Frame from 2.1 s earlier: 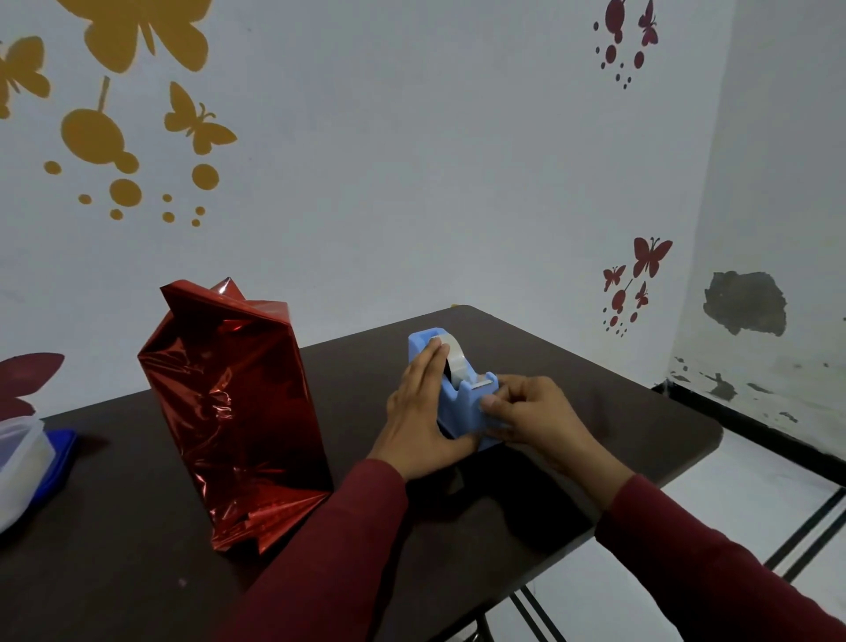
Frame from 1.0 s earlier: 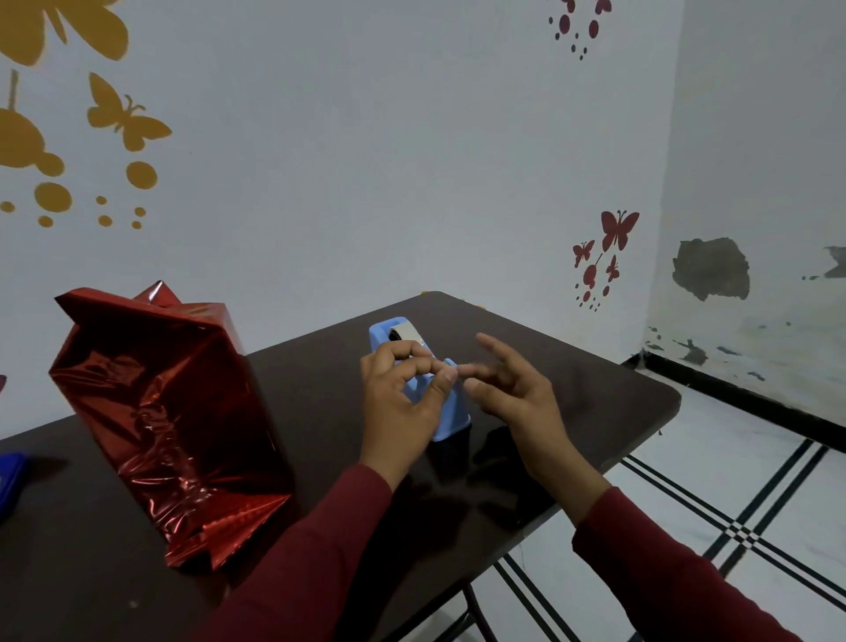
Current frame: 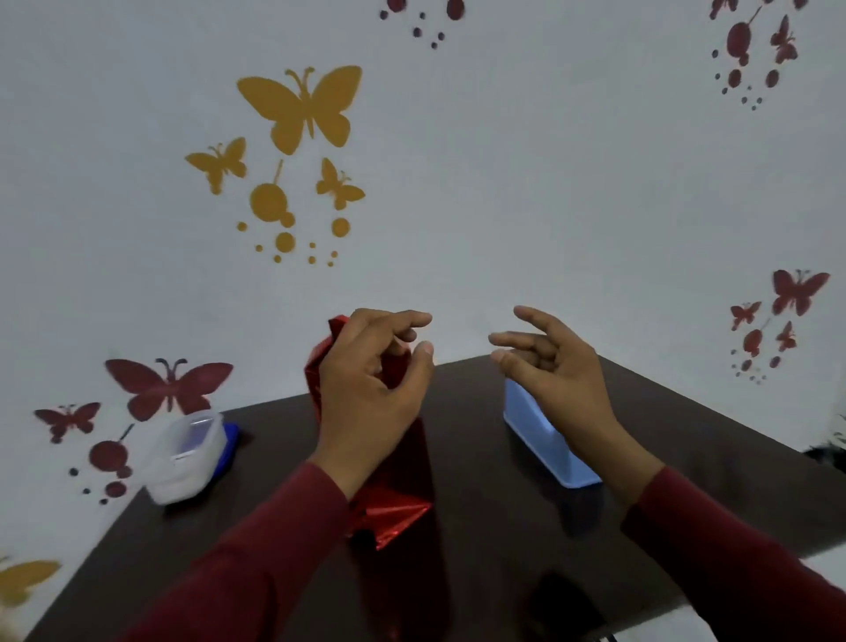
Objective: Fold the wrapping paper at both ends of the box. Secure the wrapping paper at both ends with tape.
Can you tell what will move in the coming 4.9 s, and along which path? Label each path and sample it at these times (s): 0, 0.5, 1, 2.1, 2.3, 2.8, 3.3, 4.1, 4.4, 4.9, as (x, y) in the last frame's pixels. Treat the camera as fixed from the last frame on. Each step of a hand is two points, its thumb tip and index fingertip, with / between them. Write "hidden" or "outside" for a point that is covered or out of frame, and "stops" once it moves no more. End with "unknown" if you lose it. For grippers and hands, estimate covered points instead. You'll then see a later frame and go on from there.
piece of clear tape: (493, 349) (393, 327) (390, 316) (365, 297) (359, 318) (351, 331) (351, 337) (346, 339) (349, 346) hidden
left hand: (424, 345)/(427, 318) (357, 341)/(353, 335) (366, 329)/(355, 335) (348, 350)/(345, 351) (346, 350)/(344, 355) (345, 352)/(343, 354) (347, 347)/(346, 354) (339, 328)/(327, 349) (332, 343)/(327, 347) (328, 343)/(322, 348)
right hand: (498, 356)/(514, 312) (387, 324)/(431, 285) (381, 313)/(422, 285) (361, 295)/(380, 254) (356, 317)/(358, 278) (352, 329)/(347, 294) (356, 335)/(351, 297) (347, 345)/(347, 321) (350, 346)/(358, 333) (362, 319)/(379, 306)

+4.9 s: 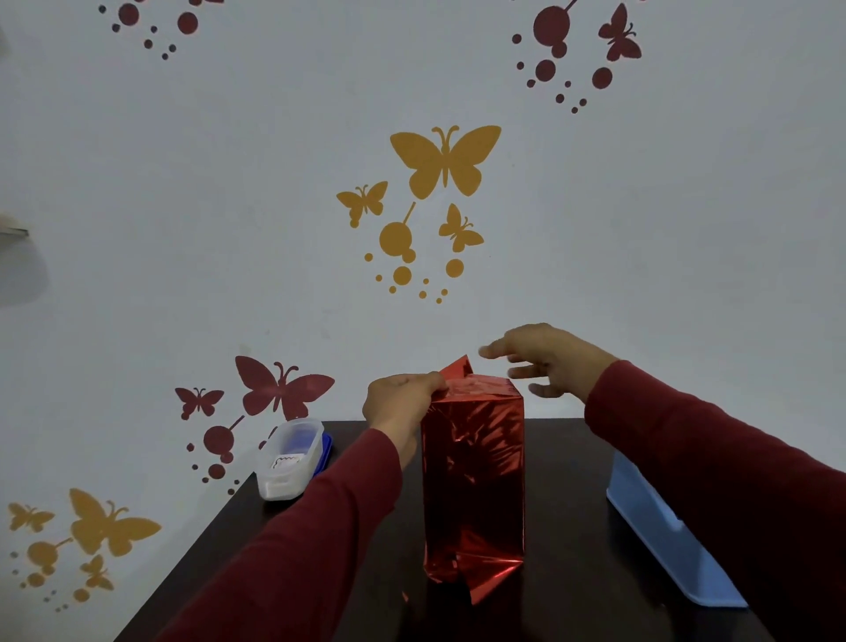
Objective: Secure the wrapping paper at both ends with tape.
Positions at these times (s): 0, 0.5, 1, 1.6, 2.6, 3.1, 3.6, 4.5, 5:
piece of clear tape: hidden hidden hidden hidden hidden (716, 526) (743, 550) (765, 573) (763, 559)
left hand: (445, 380)/(439, 384) (470, 378)/(450, 384) (456, 364)/(459, 344) (719, 560)/(680, 463) (727, 562)/(682, 467) (732, 560)/(685, 470) (713, 539)/(707, 491) (756, 579)/(778, 538) (758, 551)/(758, 520)
right hand: (480, 363)/(495, 352) (476, 387)/(485, 362) (547, 375)/(538, 365) (715, 508)/(732, 526) (715, 516)/(709, 520) (721, 542)/(712, 544) (772, 524)/(743, 567) (826, 548)/(758, 580) (793, 588)/(782, 540)

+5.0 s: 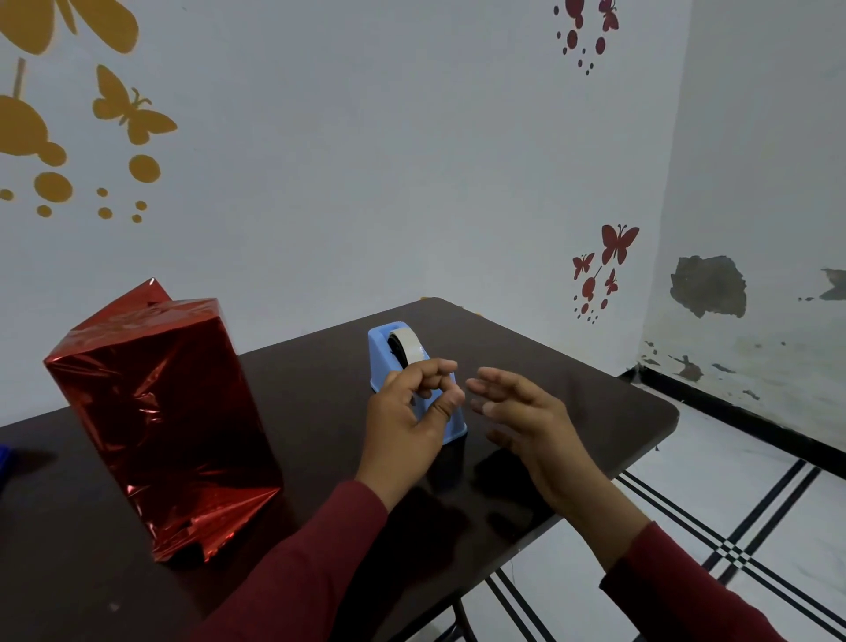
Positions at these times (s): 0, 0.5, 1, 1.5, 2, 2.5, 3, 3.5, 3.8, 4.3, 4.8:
box wrapped in shiny red paper: (169, 425) (169, 425) (169, 425) (169, 425) (173, 432) (173, 433) (179, 434) (185, 432) (183, 433) (190, 431) (177, 425)
piece of clear tape: (464, 396) (453, 388) (326, 345) (199, 282) (178, 308) (164, 315) (160, 314) hidden hidden hidden hidden
left hand: (459, 391)/(456, 366) (446, 381)/(436, 360) (320, 337)/(306, 319) (78, 266)/(44, 233) (137, 319)/(135, 325) (137, 320)/(137, 326) (136, 321)/(137, 325) (142, 323)/(136, 324) (135, 323)/(132, 325) (137, 322)/(131, 325) (221, 338)/(215, 302)
right hand: (484, 410)/(477, 375) (461, 400)/(465, 375) (340, 346)/(334, 344) (203, 278)/(208, 281) (185, 296)/(209, 295) (180, 310)/(214, 302) (178, 316)/(177, 312) (192, 315)/(185, 289) (172, 318)/(183, 299) (171, 310)/(190, 298) (313, 313)/(327, 346)

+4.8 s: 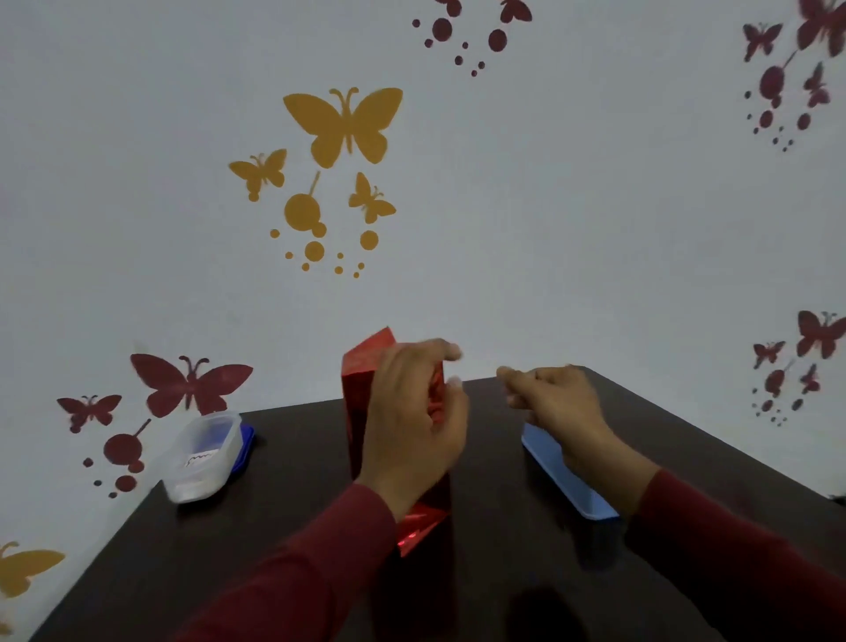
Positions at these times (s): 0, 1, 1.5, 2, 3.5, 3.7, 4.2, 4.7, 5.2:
piece of clear tape: hidden hidden (603, 452) (632, 474) (633, 472) (637, 466) (474, 355) (366, 349) (360, 354)
left hand: (450, 379)/(455, 353) (610, 489)/(552, 401) (605, 489)/(555, 409) (618, 476)/(608, 448) (616, 467)/(611, 449) (591, 446)/(566, 405) (368, 382)/(359, 357) (341, 366)/(354, 372) (341, 367)/(353, 373)
right hand: (502, 369)/(510, 399) (589, 423)/(587, 429) (602, 459)/(594, 462) (664, 453)/(630, 486) (641, 476)/(639, 469) (641, 469)/(639, 465) (477, 354)/(473, 355) (374, 348)/(373, 347) (372, 348)/(369, 348)

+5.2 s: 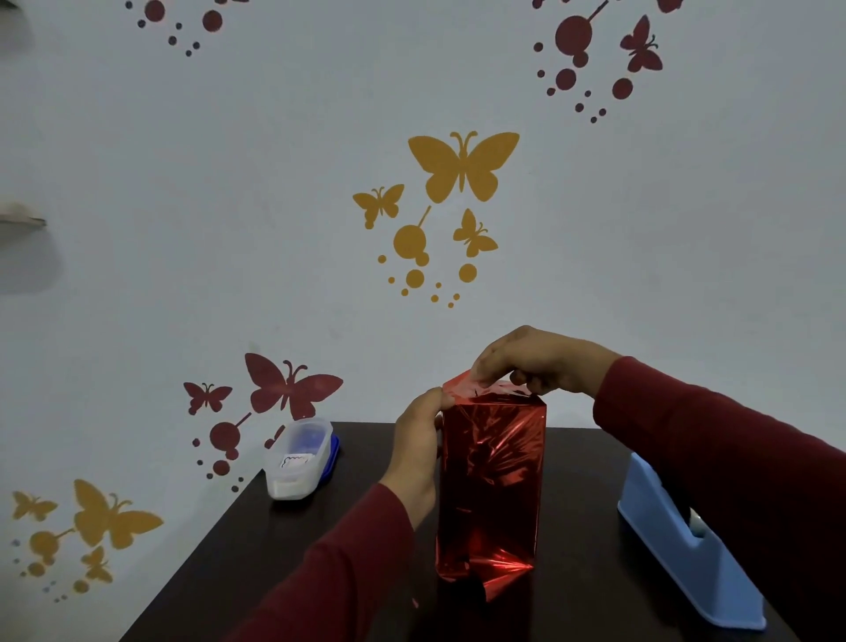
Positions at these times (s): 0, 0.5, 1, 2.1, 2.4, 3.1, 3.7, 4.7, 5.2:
box wrapped in shiny red paper: (490, 484) (491, 485) (489, 485) (474, 475) (470, 473) (467, 477) (468, 474) (474, 466) (474, 466)
left hand: (453, 398)/(465, 406) (456, 404)/(465, 411) (448, 387)/(451, 395) (441, 389)/(453, 409) (439, 396)/(426, 361) (485, 392)/(479, 355) (497, 345)/(495, 327) (565, 357)/(574, 343) (740, 564)/(696, 467)
right hand: (481, 384)/(477, 383) (473, 393)/(476, 391) (458, 398)/(477, 378) (489, 387)/(465, 383) (471, 419)/(468, 395) (500, 415)/(477, 390) (502, 414)/(479, 393) (563, 405)/(543, 386) (724, 504)/(752, 529)

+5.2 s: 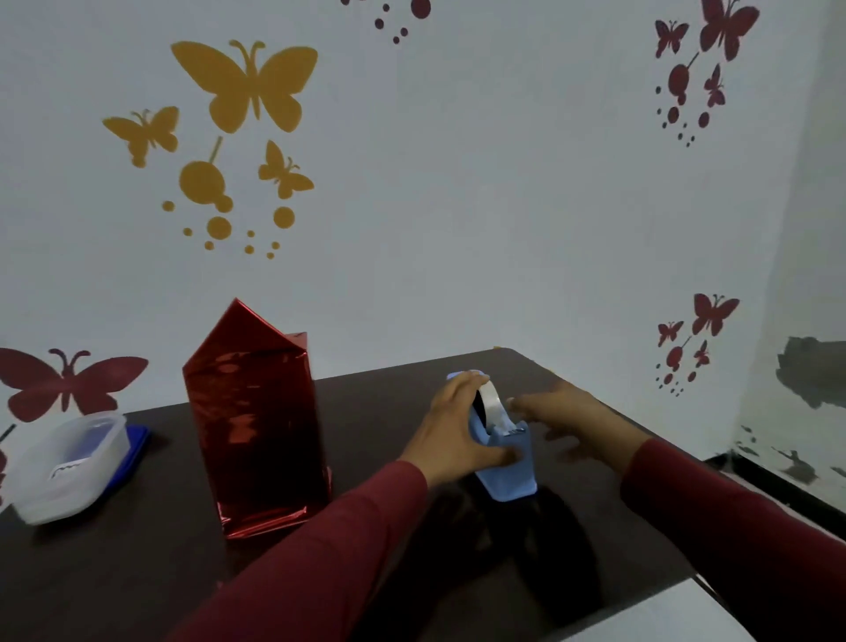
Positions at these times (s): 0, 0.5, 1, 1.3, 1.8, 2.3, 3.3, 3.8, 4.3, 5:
piece of clear tape: hidden hidden hidden (516, 437) (522, 455) (545, 461) (552, 464) (492, 394) (304, 308) (283, 296)
left hand: (515, 450)/(488, 377) (520, 458)/(486, 380) (521, 469)/(494, 387) (519, 475)/(495, 389) (508, 439)/(506, 415) (544, 467)/(538, 462) (526, 431)/(515, 408) (425, 370)/(426, 345) (246, 314)/(237, 294) (256, 321)/(250, 322)
right hand: (507, 404)/(527, 418) (490, 407)/(489, 423) (511, 425)/(504, 436) (515, 441)/(508, 447) (524, 461)/(532, 481) (580, 437)/(537, 466) (555, 464)/(559, 443) (494, 400)/(500, 369) (298, 302)/(360, 243) (269, 299)/(329, 275)

